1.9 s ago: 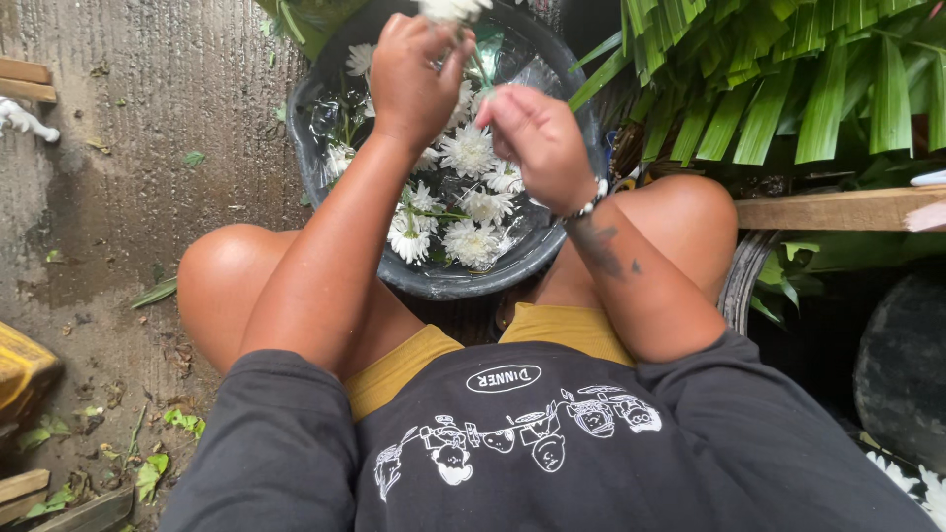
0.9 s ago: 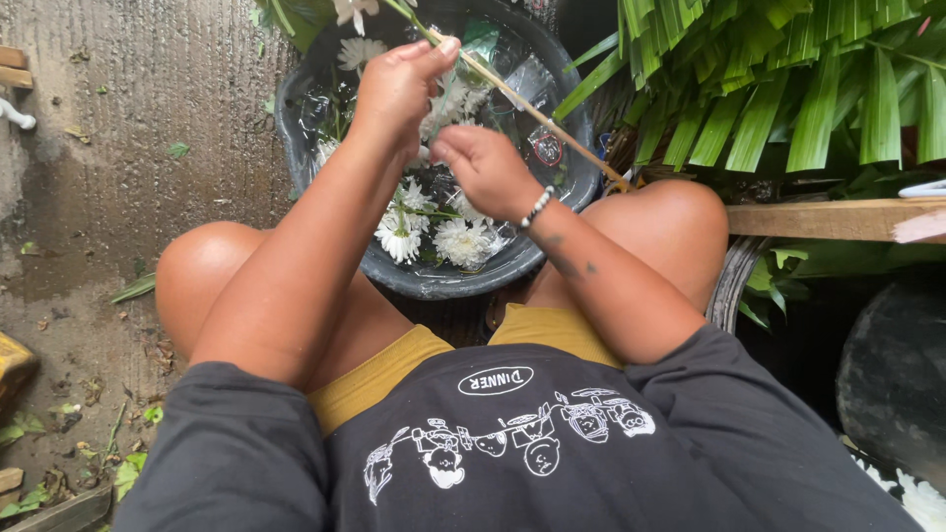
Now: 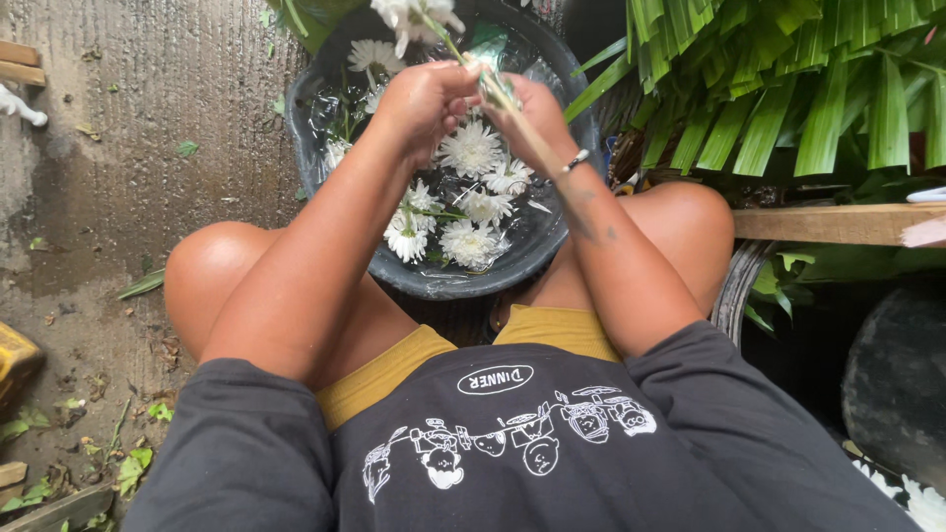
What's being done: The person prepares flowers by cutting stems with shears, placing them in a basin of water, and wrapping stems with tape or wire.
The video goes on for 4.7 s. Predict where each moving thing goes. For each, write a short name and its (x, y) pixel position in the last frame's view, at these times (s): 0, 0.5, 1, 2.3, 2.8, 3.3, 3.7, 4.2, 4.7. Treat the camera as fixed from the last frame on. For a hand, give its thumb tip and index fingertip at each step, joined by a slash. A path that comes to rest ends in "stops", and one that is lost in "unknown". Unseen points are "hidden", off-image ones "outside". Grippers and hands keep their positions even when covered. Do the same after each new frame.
white chrysanthemum on a wooden skewer: (476, 71) (477, 82) (497, 75) (456, 62) (507, 113) (472, 85) (507, 145) (471, 98) (488, 111)
green rubber band: (494, 87) (481, 80) (483, 91) (454, 103) (525, 101) (472, 107) (514, 133) (502, 120) (491, 109)
left hand: (474, 71)/(477, 83) (493, 85)/(487, 78) (487, 105)/(462, 123) (441, 71)/(445, 69) (498, 114)/(503, 108) (457, 88)/(456, 91) (503, 147)/(507, 136) (455, 106)/(455, 106) (456, 119)/(466, 120)
right hand: (477, 93)/(481, 107) (494, 83)/(486, 59) (503, 84)/(491, 76) (451, 153)/(472, 135) (550, 66)/(562, 75) (477, 131)/(494, 133) (520, 96)/(551, 100) (485, 116)/(482, 133) (513, 98)/(520, 104)

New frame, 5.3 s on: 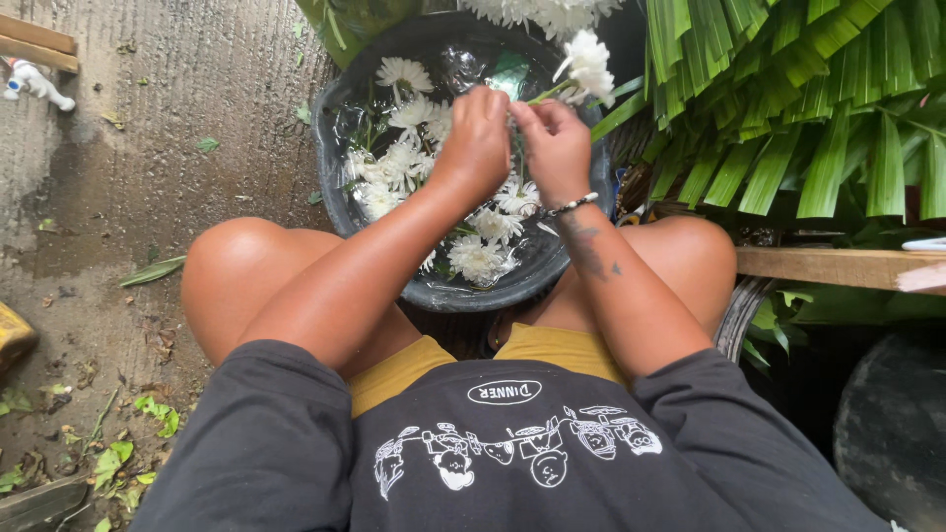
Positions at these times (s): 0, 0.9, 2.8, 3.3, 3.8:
left hand: (503, 120)/(507, 113) (526, 131)/(522, 132) (511, 94)/(509, 78) (506, 141)/(493, 129) (489, 166)/(469, 160)
right hand: (513, 107)/(517, 111) (535, 108)/(529, 111) unknown

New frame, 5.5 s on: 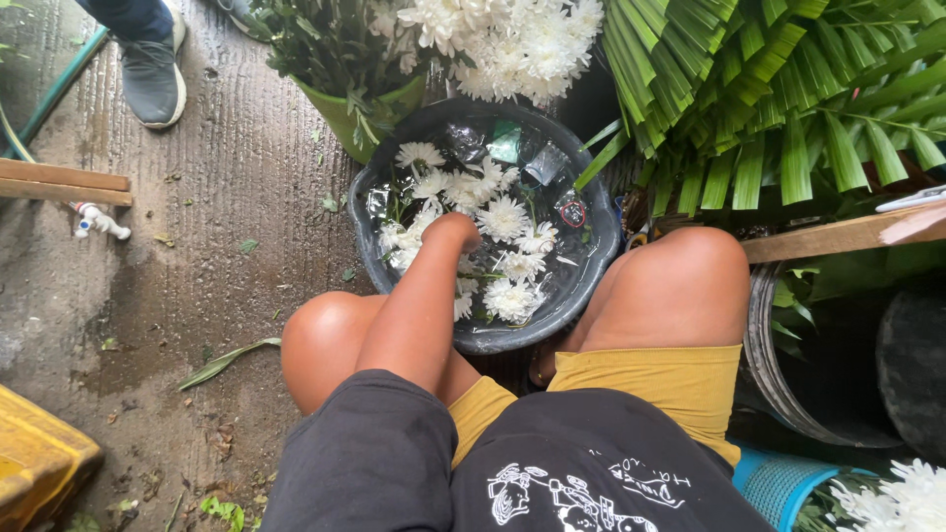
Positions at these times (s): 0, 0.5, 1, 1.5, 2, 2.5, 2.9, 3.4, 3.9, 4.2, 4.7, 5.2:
white chrysanthemum with a short leafy stem: hidden hidden hidden hidden hidden (407, 171) (468, 159) (516, 158) (501, 184) (508, 164) (550, 131) (552, 129)
left hand: (467, 248)/(461, 248) (475, 246)/(467, 249) (470, 254)/(462, 252) (458, 264)/(454, 256) (415, 215)/(394, 189) (437, 189)/(428, 195) (509, 193)/(499, 198) (535, 230)/(523, 196) (401, 220)/(391, 217) (408, 210)/(404, 217) (475, 184)/(483, 181) (498, 179)/(499, 189)

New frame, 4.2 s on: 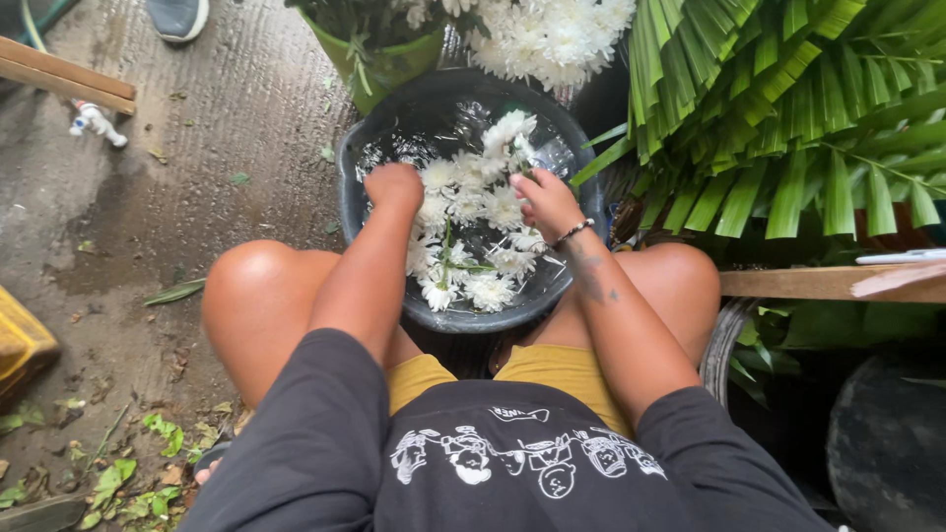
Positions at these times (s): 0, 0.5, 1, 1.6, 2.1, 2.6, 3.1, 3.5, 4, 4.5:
white chrysanthemum with a short leafy stem: (513, 145) (558, 117) (564, 117) (553, 122) (553, 114) (547, 124) (547, 128) (556, 124) (559, 127) (595, 129)
small clear plastic wrap: hidden (485, 151) (502, 157) (506, 160) hidden hidden hidden hidden hidden hidden
left hand: (407, 174)/(403, 181) (468, 155)/(478, 154) (493, 155)/(493, 166) (508, 163)/(504, 159) (474, 166)/(472, 168) (447, 250)/(443, 259) (484, 247)/(471, 235) (478, 253)/(470, 249) (466, 184)/(465, 194) (501, 176)/(494, 182)
right hand: (512, 182)/(513, 177) (511, 157)/(507, 143) (519, 156)/(519, 159) (510, 165)/(515, 161) (526, 163)/(523, 157) (496, 174)/(494, 155) (505, 172)/(502, 157) (522, 157)/(514, 151) (523, 146)/(528, 124) (553, 132)/(550, 126)

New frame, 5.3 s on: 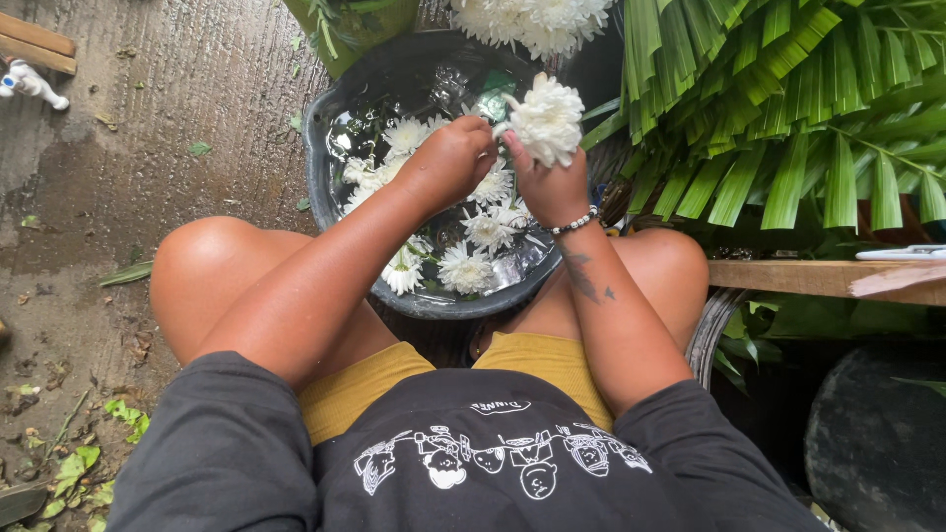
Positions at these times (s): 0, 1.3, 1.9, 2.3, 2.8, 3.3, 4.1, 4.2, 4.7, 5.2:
white chrysanthemum with a short leafy stem: (541, 124) (533, 89) (513, 104) (509, 120) (510, 112) (474, 91) (480, 81) (483, 68) (472, 51) (502, 95)
left hand: (493, 157)/(491, 155) (497, 140)/(489, 135) (493, 156)/(486, 142) (492, 169)/(486, 157) (490, 160)/(485, 158) (466, 139)/(463, 137) (472, 130)/(465, 131) (474, 126)/(466, 127) (489, 115)/(472, 113) (507, 151)/(495, 145)
right hand: (499, 130)/(515, 136) (507, 148)/(521, 143) (507, 156)/(505, 148) (498, 162)/(496, 152) (499, 156)/(498, 144) (484, 167)/(484, 148) (597, 173)/(609, 165) (596, 170)/(608, 164) (613, 142)/(619, 150) (520, 170)/(525, 158)

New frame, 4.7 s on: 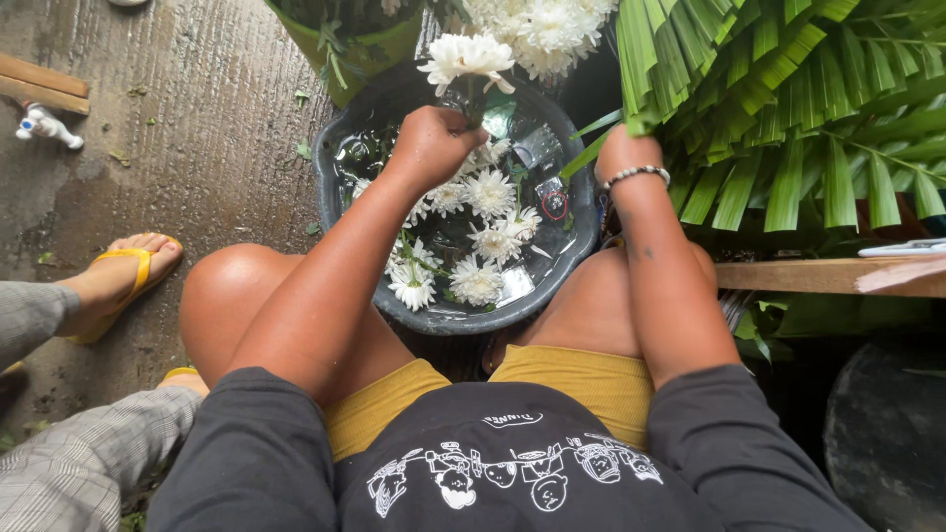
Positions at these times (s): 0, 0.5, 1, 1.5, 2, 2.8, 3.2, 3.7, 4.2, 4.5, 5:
white chrysanthemum with a short leafy stem: (469, 72) (500, 112) (496, 102) (412, 39) (407, 29) (412, 23) (376, 12) (424, 35) (405, 26) (409, 23) (406, 14)
thin dark wooden skewer: hidden hidden (496, 195) (480, 136) (478, 160) (474, 170) (456, 150) (440, 159) (450, 154) (447, 152) (451, 144)
left hand: (487, 132)/(471, 131) (507, 165)/(494, 160) (509, 154)/(502, 149) (472, 102)/(436, 116) (461, 101)/(413, 117) (459, 104)/(463, 95) (437, 79)/(435, 79) (454, 107)/(431, 96) (453, 96)/(433, 90) (450, 93)/(430, 98) (450, 85)/(429, 105)
right hand: (607, 152)/(614, 159) (520, 182)/(524, 171) (507, 149)/(512, 136) (489, 179)/(477, 155) (479, 183)/(463, 167) (470, 188)/(453, 167) (463, 203)/(464, 169) (496, 167)/(508, 106) outside/(637, 44) (540, 186)/(540, 194) (550, 183)/(542, 185)

